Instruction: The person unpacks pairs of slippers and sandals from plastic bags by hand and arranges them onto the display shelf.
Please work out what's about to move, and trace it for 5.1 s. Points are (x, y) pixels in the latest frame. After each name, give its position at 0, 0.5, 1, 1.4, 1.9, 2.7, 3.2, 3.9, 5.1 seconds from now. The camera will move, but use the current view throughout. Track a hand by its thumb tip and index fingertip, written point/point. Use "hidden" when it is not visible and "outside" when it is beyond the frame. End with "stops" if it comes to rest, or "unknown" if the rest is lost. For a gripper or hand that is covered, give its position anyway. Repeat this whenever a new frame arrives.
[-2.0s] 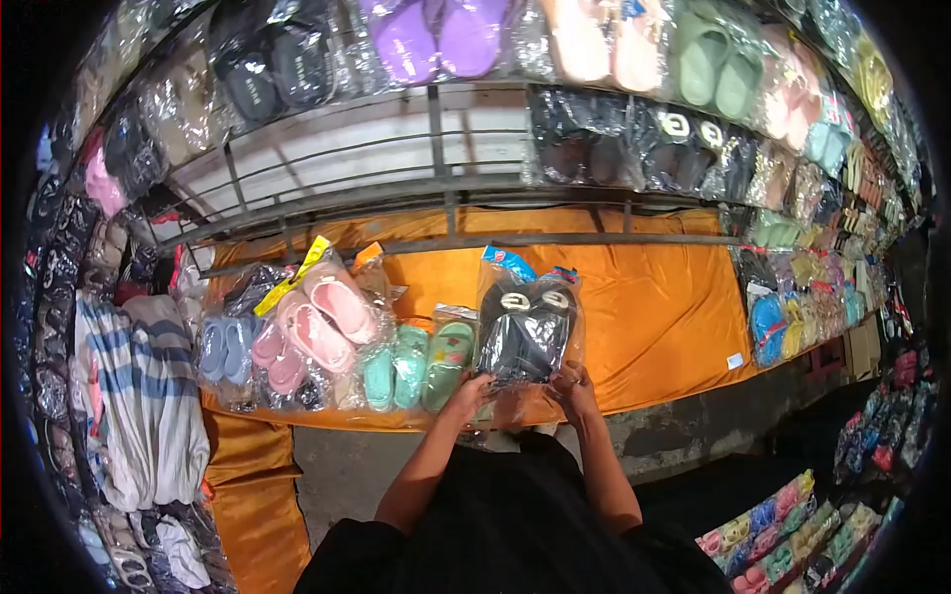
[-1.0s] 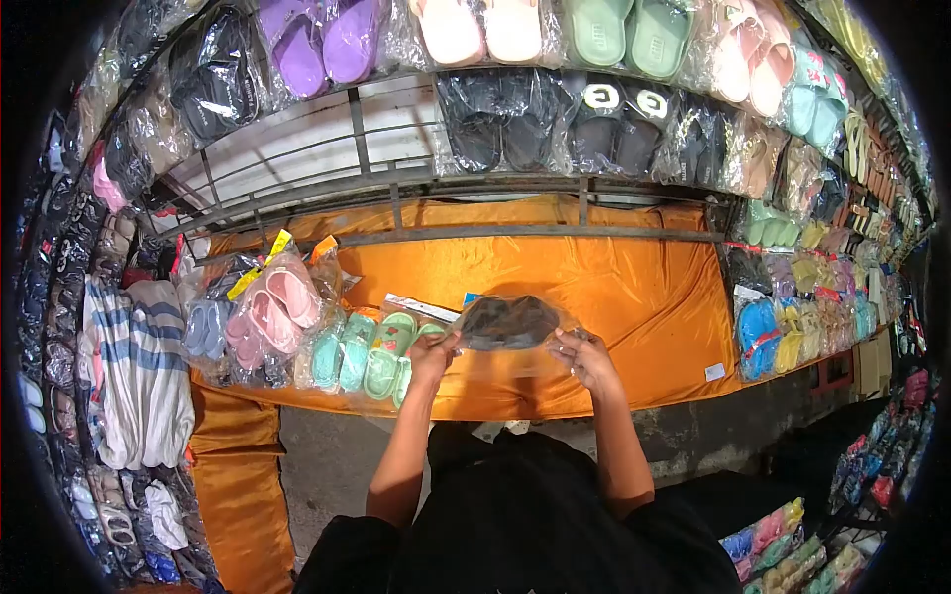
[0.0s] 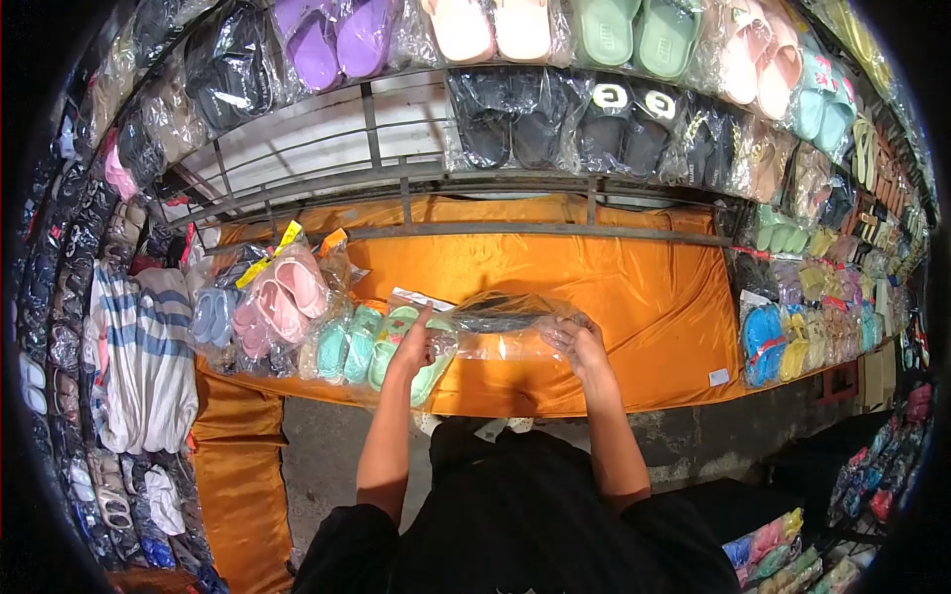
bagged black slides with white G logos: (502, 319) (515, 319) (513, 318) (513, 319) (530, 339) (526, 355) (532, 351) (481, 305) (410, 141)
left hand: (431, 305)/(442, 326) (459, 307)/(462, 304) (464, 329)/(457, 315) (459, 330)/(457, 323) (477, 374)/(485, 366) (489, 387)/(500, 387) (502, 389)/(506, 382) (447, 373)/(438, 338) (366, 188)/(351, 165)
right hand: (562, 320)/(561, 317) (579, 320)/(578, 314) (570, 328)/(581, 318) (578, 336)/(576, 326) (586, 357)/(588, 348) (584, 369)/(575, 373) (559, 387)/(592, 373) (512, 365)/(527, 335) (416, 178)/(431, 150)

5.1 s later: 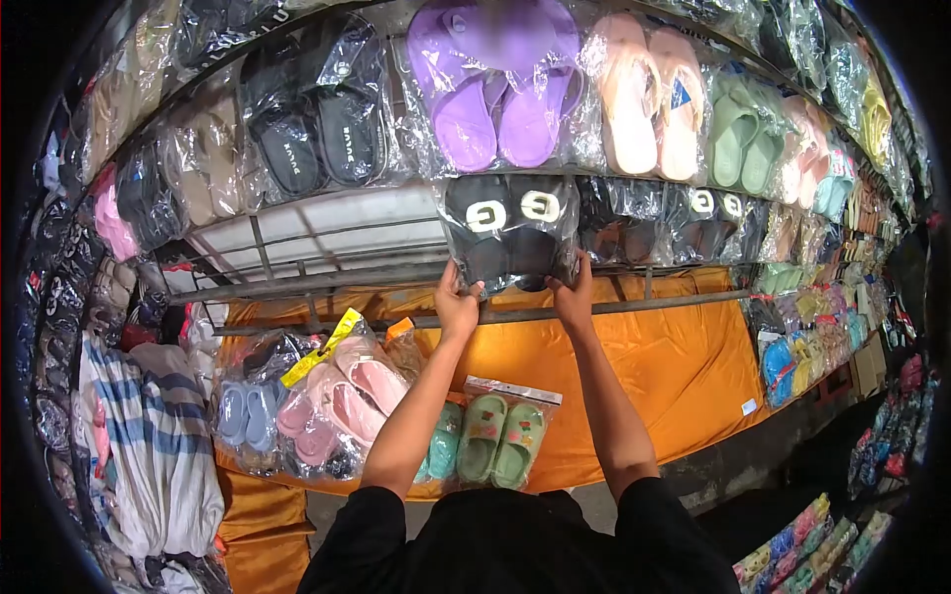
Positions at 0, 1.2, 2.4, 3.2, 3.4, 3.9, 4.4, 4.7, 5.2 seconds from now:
bagged light green slides with cartoon decorations: (501, 438) (501, 438) (500, 436) (510, 428) (515, 416) stops
left hand: (483, 285)/(457, 256) (477, 260)/(460, 210) (477, 463)/(468, 441) (484, 448)/(475, 433) (487, 442)/(477, 431) (479, 424)/(479, 427) (470, 409)/(474, 405) (458, 397)/(470, 403) (478, 414)/(484, 419)
right hand: (548, 278)/(565, 250) (558, 253)/(578, 223) (517, 464)/(552, 446) (539, 450)/(537, 442) (550, 436)/(548, 435) (568, 425)/(568, 433) (572, 417)/(574, 421) (572, 414)/(570, 416) (582, 400)/(576, 411)

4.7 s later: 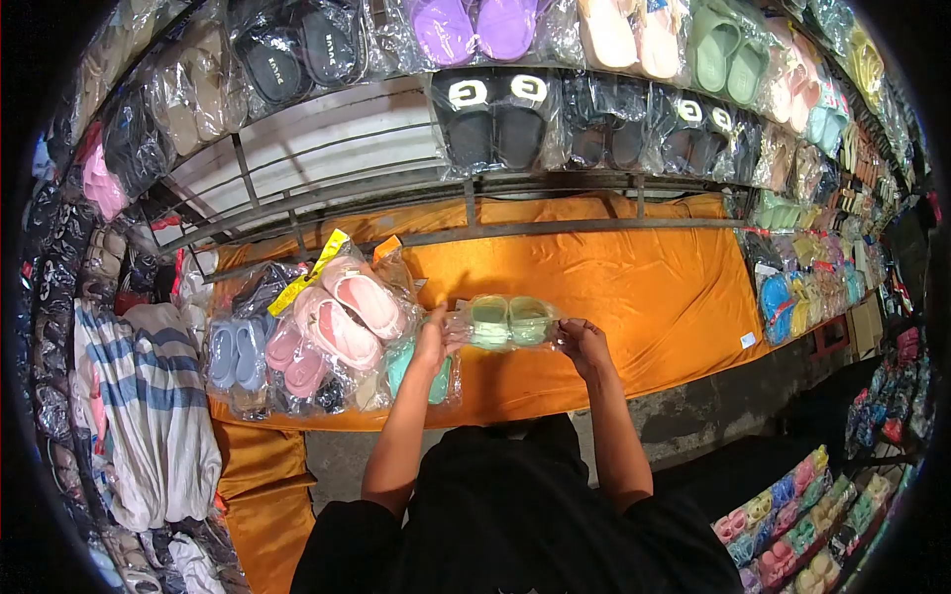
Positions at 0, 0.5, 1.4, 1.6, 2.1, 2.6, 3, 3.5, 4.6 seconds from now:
bagged light green slides with cartoon decorations: (508, 322) (509, 320) (505, 304) (505, 299) (504, 288) (503, 284) (501, 286) (502, 301) (497, 286)
left hand: (445, 305)/(459, 314) (467, 322)/(473, 331) (460, 293)/(465, 304) (457, 288)/(460, 292) (463, 290)/(463, 284) (467, 300)/(454, 276) (459, 300)/(456, 279) (454, 339)/(455, 335) (476, 327)/(477, 334)
right hand: (565, 319)/(564, 322) (575, 306)/(569, 318) (564, 298)/(555, 309) (566, 292)/(556, 299) (562, 290)/(557, 289) (558, 301)/(560, 283) (558, 298)/(559, 284) (557, 329)/(562, 330) (520, 320)/(523, 315)

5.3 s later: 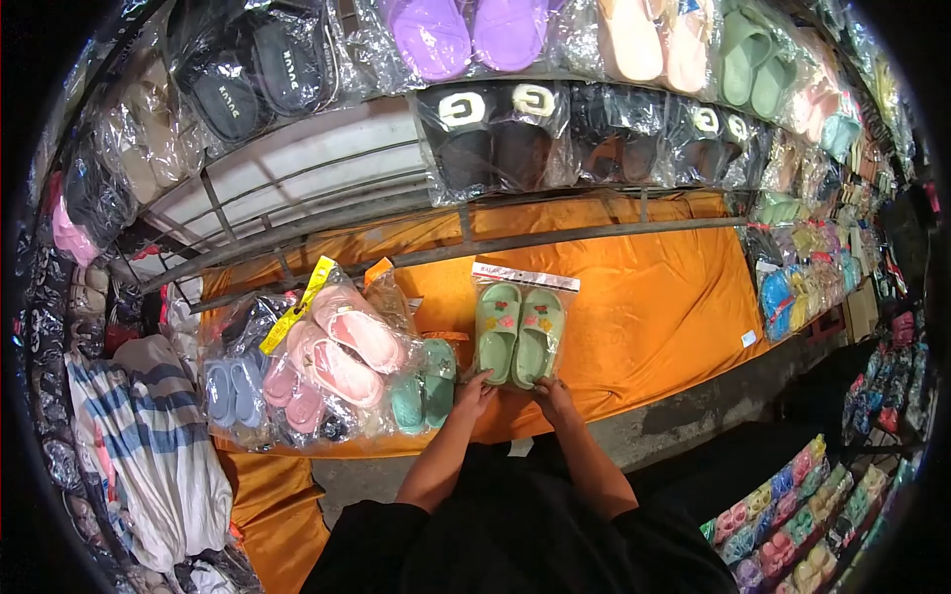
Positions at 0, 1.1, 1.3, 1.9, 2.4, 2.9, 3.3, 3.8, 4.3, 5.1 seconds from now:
bagged light green slides with cartoon decorations: (519, 333) (431, 302) (385, 276) (345, 180) (369, 156) (368, 158) (368, 156) (355, 157) stops
bagged pale pink slides with yellow header: (346, 346) (346, 346) (346, 346) (346, 346) (346, 346) (346, 346) (346, 346) (346, 346) (346, 346) (387, 372)
left hand: (491, 371)/(488, 367) (419, 384)/(420, 368) (371, 358)/(374, 339) (316, 253)/(318, 243) (334, 215)/(326, 198) (332, 212)/(315, 186) (336, 212)/(315, 183) (329, 213)/(292, 170) (323, 256)/(282, 229) (381, 429)/(371, 415)
right hand: (538, 379)/(538, 374) (499, 369)/(500, 338) (449, 343)/(451, 316) (395, 236)/(403, 212) (410, 196)/(420, 172) (402, 199)/(414, 178) (402, 203)/(423, 180) (397, 206)/(391, 163) (394, 266)/(400, 230) (440, 401)/(442, 382)

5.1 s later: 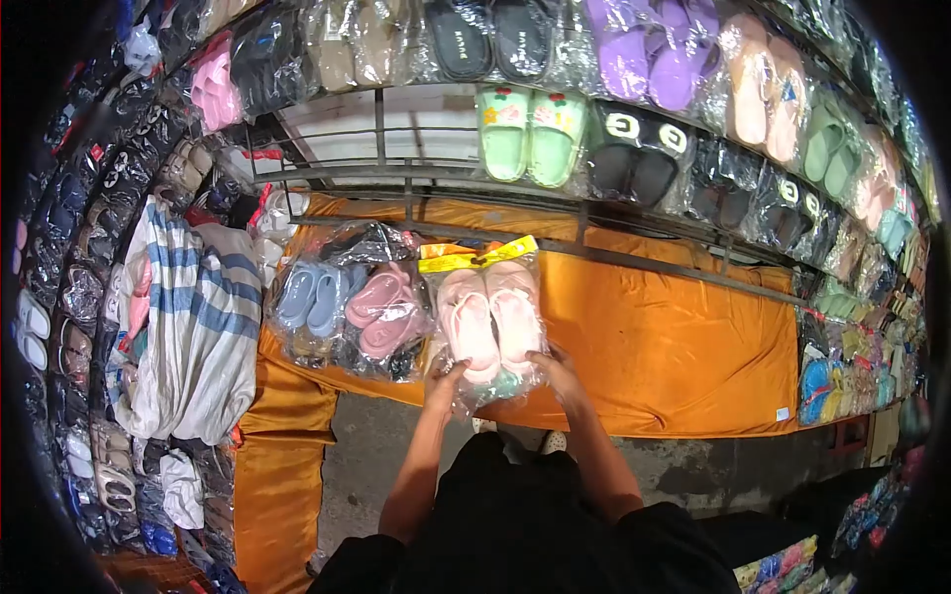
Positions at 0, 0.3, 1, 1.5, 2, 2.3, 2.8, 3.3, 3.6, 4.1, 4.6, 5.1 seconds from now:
bagged pale pink slides with yellow header: (489, 318) (574, 355) (632, 376) (631, 365) (634, 363) (636, 363) (636, 368) (632, 362) (635, 362) (628, 365) (638, 367) (608, 381)
left hand: (469, 363)/(459, 351) (549, 392)/(533, 371) (592, 374)/(580, 382) (564, 350)/(564, 346) (569, 343)/(569, 339) (574, 352)/(573, 344) (582, 364)/(581, 370) (570, 355)/(573, 350) (583, 367)/(579, 346) (575, 370)/(567, 360) (569, 390)/(575, 387) (548, 417)/(549, 409)
right hand: (530, 355)/(533, 343) (604, 382)/(598, 373) (658, 382)/(657, 388) (670, 360)/(671, 358) (677, 348)/(673, 352) (682, 355)/(680, 355) (669, 356)/(660, 364) (669, 358)/(664, 359) (668, 365)/(666, 360) (654, 374)/(663, 365) (670, 389)/(668, 383) (634, 417)/(634, 414)

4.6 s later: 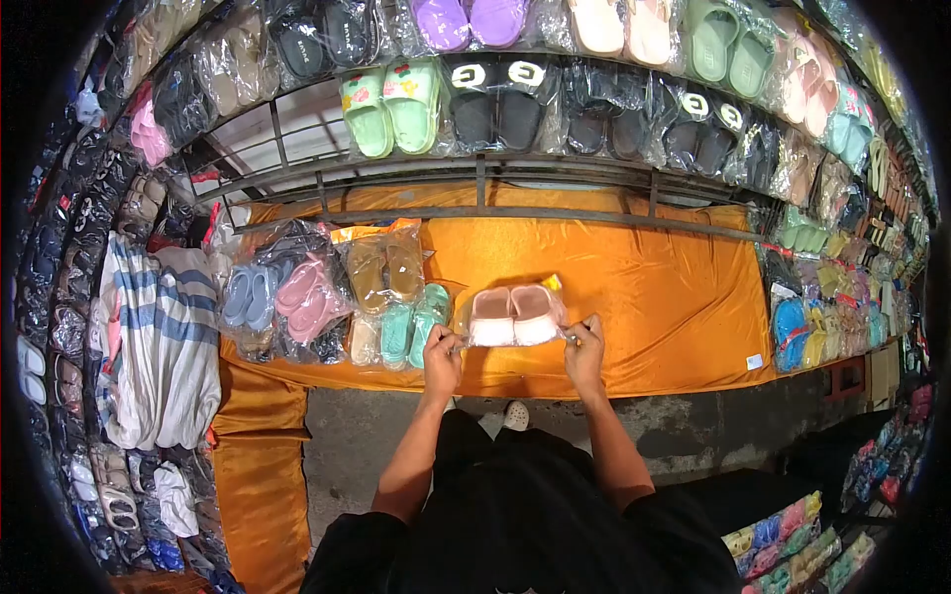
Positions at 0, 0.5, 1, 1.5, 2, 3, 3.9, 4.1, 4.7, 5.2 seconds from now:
bagged pale pink slides with yellow header: (513, 315) (514, 339) (516, 333) (507, 327) (445, 288) (306, 143) (325, 131) (311, 131) stops
left hand: (456, 348)/(460, 344) (464, 382)/(462, 374) (471, 370)/(486, 361) (485, 361)/(488, 358) (425, 343)/(419, 325) (272, 189)/(275, 179) (296, 164)/(282, 151) (282, 164)/(255, 147) (286, 185)/(282, 165) (332, 273)/(326, 266)
right hand: (574, 339)/(568, 332) (559, 376)/(557, 373) (569, 362)/(563, 361) (531, 363)/(542, 349) (479, 338)/(489, 314) (310, 178)/(326, 154) (323, 154)/(343, 134) (315, 162)/(327, 136) (312, 182)/(307, 154) (392, 268)/(408, 250)

